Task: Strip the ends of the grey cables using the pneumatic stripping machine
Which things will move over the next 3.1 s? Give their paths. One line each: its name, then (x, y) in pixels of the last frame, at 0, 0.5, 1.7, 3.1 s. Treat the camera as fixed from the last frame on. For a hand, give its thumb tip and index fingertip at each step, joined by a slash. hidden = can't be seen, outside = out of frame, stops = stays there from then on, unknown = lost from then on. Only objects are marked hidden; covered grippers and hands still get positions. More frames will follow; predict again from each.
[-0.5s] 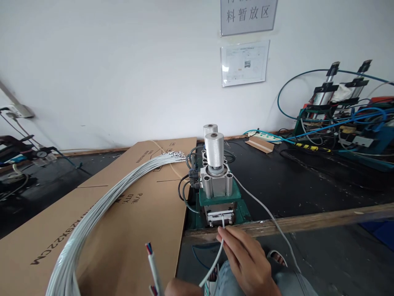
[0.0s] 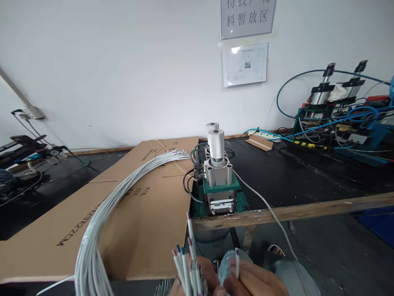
bundle of grey cables: hidden (65, 276) outside outside
single grey cable: (226, 263) (238, 292) hidden hidden

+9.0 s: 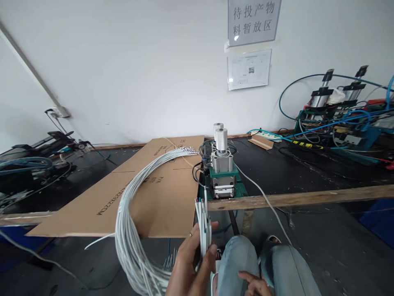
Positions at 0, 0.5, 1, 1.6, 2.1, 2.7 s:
bundle of grey cables: (124, 222) (118, 232) (124, 231) (128, 228) stops
single grey cable: hidden (228, 259) (226, 286) (227, 289) outside (219, 292)
left hand: (214, 243)/(214, 231) (234, 261)/(229, 264) (230, 256)/(227, 268) (222, 283)/(224, 280) (228, 265)/(224, 283) (228, 259)/(223, 272)

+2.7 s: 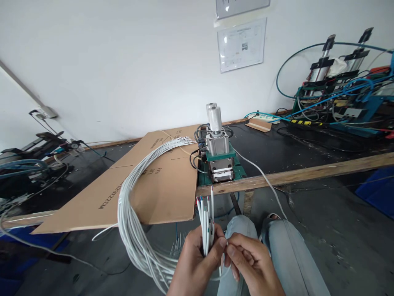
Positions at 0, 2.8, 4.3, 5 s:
bundle of grey cables: (126, 214) hidden (121, 209) (118, 226)
single grey cable: (222, 265) (223, 191) hidden hidden
right hand: (226, 244)/(226, 268) (229, 186)/(220, 177) (237, 237)/(230, 231) (232, 258)/(223, 269)

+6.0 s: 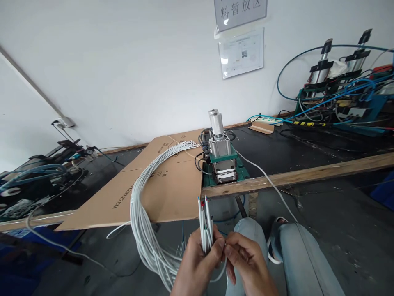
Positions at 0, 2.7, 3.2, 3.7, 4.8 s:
bundle of grey cables: (137, 214) hidden hidden (140, 200) (140, 208)
single grey cable: (224, 265) (227, 195) hidden hidden hidden
right hand: (225, 246)/(223, 262) (231, 197)/(225, 182) unknown

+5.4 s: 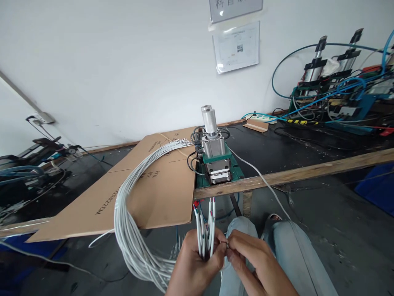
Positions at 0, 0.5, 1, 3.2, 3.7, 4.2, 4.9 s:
single grey cable: (225, 255) (229, 251) (223, 258) (219, 196) (222, 199) (231, 218) hidden
left hand: (225, 244)/(225, 251) (226, 250)/(224, 257) (225, 235)/(221, 251) unknown
right hand: (227, 248)/(229, 272) (229, 251)/(233, 276) (223, 244)/(226, 274) (222, 197)/(218, 181) (225, 204)/(218, 189) (237, 232)/(224, 220) unknown

